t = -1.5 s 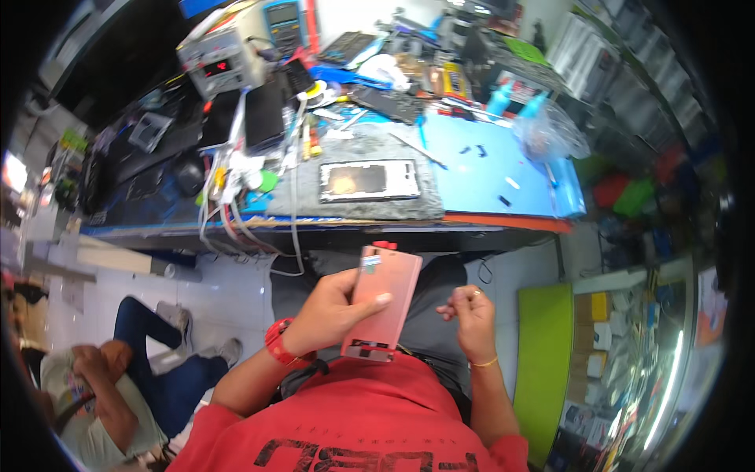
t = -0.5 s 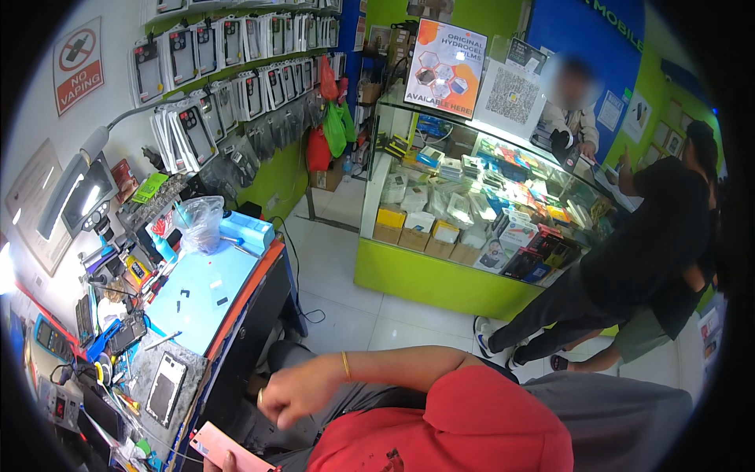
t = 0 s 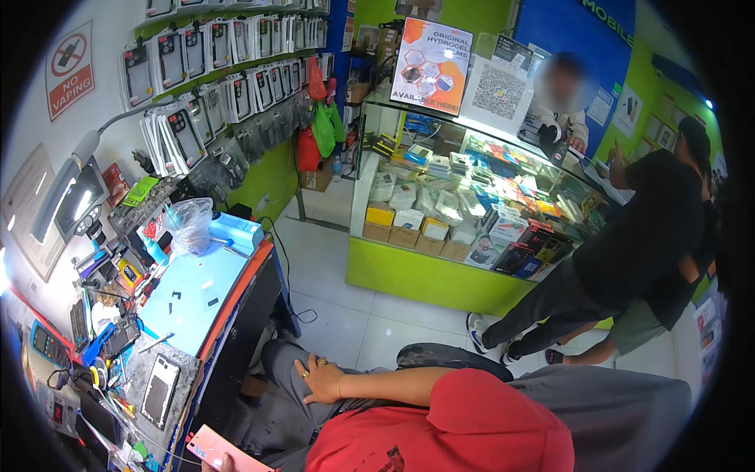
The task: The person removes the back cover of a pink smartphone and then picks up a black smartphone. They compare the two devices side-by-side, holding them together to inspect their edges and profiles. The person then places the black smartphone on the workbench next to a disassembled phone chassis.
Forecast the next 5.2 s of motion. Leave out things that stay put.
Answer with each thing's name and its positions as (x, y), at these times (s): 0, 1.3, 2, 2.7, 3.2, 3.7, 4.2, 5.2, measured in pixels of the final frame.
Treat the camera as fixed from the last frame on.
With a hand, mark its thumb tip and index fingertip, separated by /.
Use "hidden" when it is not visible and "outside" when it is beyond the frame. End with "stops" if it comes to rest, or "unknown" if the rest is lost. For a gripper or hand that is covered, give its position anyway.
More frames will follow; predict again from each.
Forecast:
phone screen panel with pink back and black front: (226, 453) (260, 443) (231, 417) (211, 434) (213, 433) (219, 435) (216, 437) outside
red tape strip: hidden (284, 471) (235, 444) (198, 457) (194, 449) (213, 453) (192, 451) outside
left hand: (228, 457)/(218, 445) (255, 433)/(256, 426) (212, 443)/(218, 419) (216, 436)/(225, 428) (216, 433)/(226, 428) (225, 433)/(233, 428) (214, 439)/(215, 430) outside
right hand: (308, 400)/(299, 360) (257, 398)/(241, 381) (237, 387)/(231, 372) (248, 397)/(243, 401) (254, 407)/(255, 412) (256, 409)/(260, 412) (259, 407)/(259, 412) outside

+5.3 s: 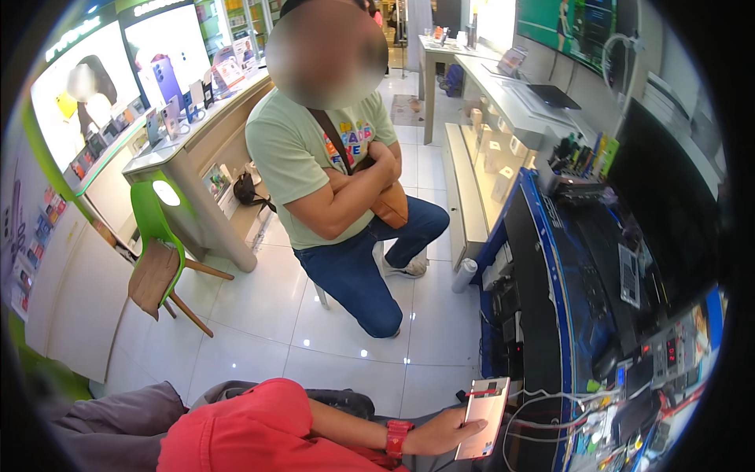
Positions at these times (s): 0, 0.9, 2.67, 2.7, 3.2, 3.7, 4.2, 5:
phone screen panel with pink back and black front: (483, 418) (482, 426) (495, 441) (496, 441) (486, 433) stops
red tape strip: (485, 393) (484, 405) (495, 421) (497, 421) (476, 410) (483, 407) (476, 417) (486, 409)
left hand: (482, 424)/(487, 418) (481, 437)/(486, 434) (493, 453)/(491, 454) (493, 453)/(491, 454) (489, 446)/(480, 455) (495, 438)/(488, 448) (492, 451)/(488, 457) (490, 439)/(488, 445)

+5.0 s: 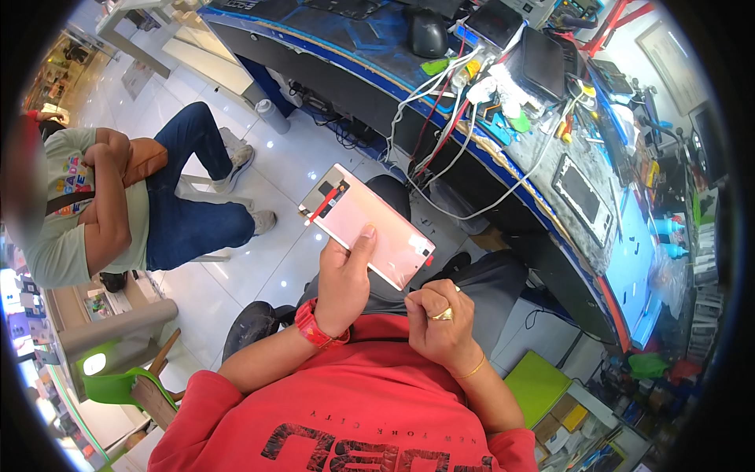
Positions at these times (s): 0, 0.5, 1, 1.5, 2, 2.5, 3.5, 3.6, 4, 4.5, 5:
phone screen panel with pink back and black front: (366, 227) (370, 234) (393, 247) (394, 251) (418, 254) (413, 257) (410, 263) (410, 263) (415, 263) (425, 263) (429, 273)
red tape strip: (321, 206) (329, 205) (358, 208) (360, 210) (375, 229) (372, 237) (362, 260) (364, 259) (373, 254) (391, 247) (401, 257)
left hand: (365, 227)/(378, 231) (364, 231)/(373, 224) (383, 244)/(396, 237) (394, 254)/(397, 233) (426, 271)/(429, 274) (432, 278)/(436, 276) (431, 285)/(441, 284) (434, 287)/(442, 286) (432, 283)/(439, 284) (439, 280)/(444, 283) (442, 292)/(447, 294)
right hand: (411, 296)/(417, 298) (577, 315)/(572, 318) (635, 301)/(631, 306) (638, 300)/(637, 303) (479, 309)/(473, 305) (465, 305)/(458, 307) (464, 304)/(457, 307) (464, 305)/(458, 308) (467, 309)/(462, 315) (467, 316)/(465, 319) (488, 320)/(485, 323)

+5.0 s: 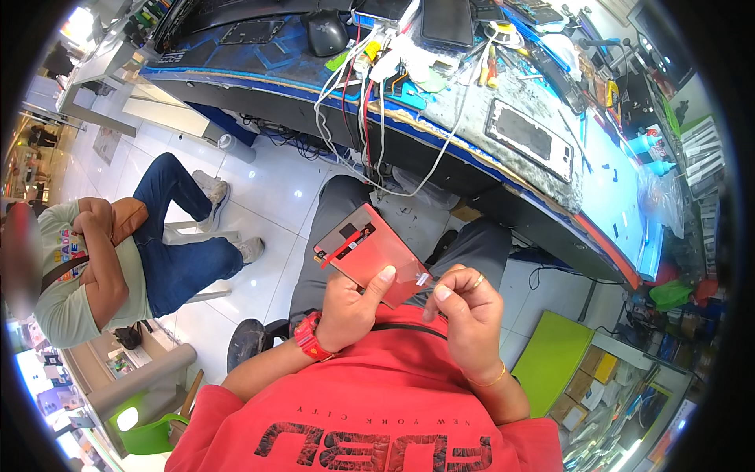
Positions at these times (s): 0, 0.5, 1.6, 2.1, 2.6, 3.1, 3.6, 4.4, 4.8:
red tape strip: (341, 247) (350, 263) (358, 252) (321, 243) (319, 242) (321, 241) (322, 240) (329, 219) (353, 210)
clear protective film: (415, 276) (424, 281) (497, 251) hidden hidden hidden hidden hidden hidden
left hand: (390, 271)/(399, 272) (397, 281)/(405, 275) (394, 278)/(397, 283) (368, 269)/(374, 280) (366, 272)/(370, 279) (370, 271)/(370, 281) (369, 268)/(370, 286) (373, 262)/(377, 246) (387, 256)/(400, 250)
right hand: (440, 290)/(439, 293) (465, 286)/(465, 292) (554, 280)/(553, 279) (641, 273)/(640, 278) (664, 238)/(661, 243) (649, 225)/(648, 231) (642, 226)/(638, 231) (652, 226)/(653, 230) (557, 250)/(559, 249)

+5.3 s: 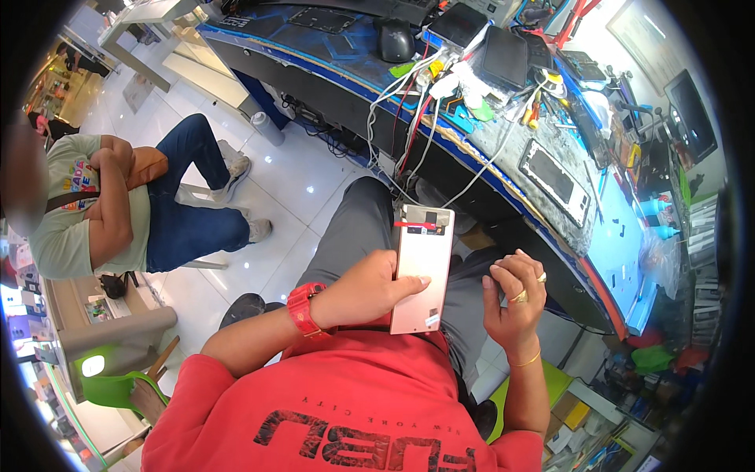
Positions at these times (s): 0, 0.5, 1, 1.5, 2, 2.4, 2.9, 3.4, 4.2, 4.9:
phone screen panel with pink back and black front: (422, 269) (431, 248) (422, 260) (416, 269) (412, 259) (411, 261) (409, 260) (420, 258) (448, 295) (531, 252)
red tape strip: (415, 225) (427, 236) (431, 233) hidden hidden hidden hidden hidden (618, 276) (618, 276)
left hand: (424, 278)/(425, 283) (422, 290)/(419, 284) (421, 281)/(412, 283) (422, 275)/(429, 279) (415, 263)/(425, 263) (415, 267)/(423, 266) (412, 268)/(417, 271) (423, 270)/(429, 269) (442, 293)/(456, 280) (447, 262)/(431, 194)
right hand: (490, 276)/(496, 271) (409, 252)/(431, 249) (439, 245)/(446, 246) (521, 228)/(521, 236) (648, 285)/(645, 285) (657, 285)/(656, 287) (651, 279)/(651, 281) (637, 289)/(639, 287) (479, 307)/(460, 298) (529, 272)/(532, 275)

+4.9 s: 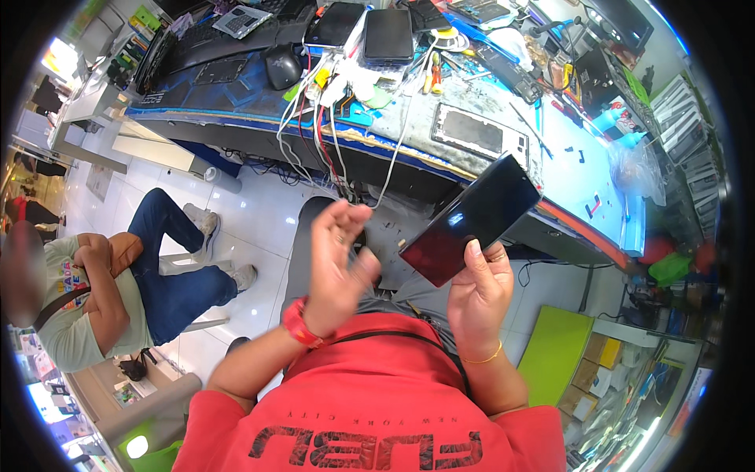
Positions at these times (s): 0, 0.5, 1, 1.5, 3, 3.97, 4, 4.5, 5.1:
phone screen panel with pink back and black front: (471, 219) (457, 225) (458, 232) (473, 231) (575, 257) (578, 249) (578, 249) (584, 256) (588, 258)
disassembled phone chassis: (479, 133) (479, 133) (479, 133) (479, 133) (479, 133) (501, 125) (503, 123) (549, 113) (534, 117)
left hand: (378, 259)/(345, 200) (424, 265)/(380, 227) (416, 266)/(375, 226) (398, 251)/(361, 214) (436, 153)/(459, 80) (455, 133)/(477, 66) (459, 131)/(480, 63) (540, 124)/(545, 51) (539, 152)/(532, 82)
right hand: (474, 241)/(480, 243) (460, 255)/(463, 246) (461, 263)/(463, 258) (469, 255)/(474, 254) (575, 278)/(581, 264) (580, 271)/(583, 258) (580, 271)/(583, 258) (584, 276)/(589, 265) (586, 279)/(593, 269)

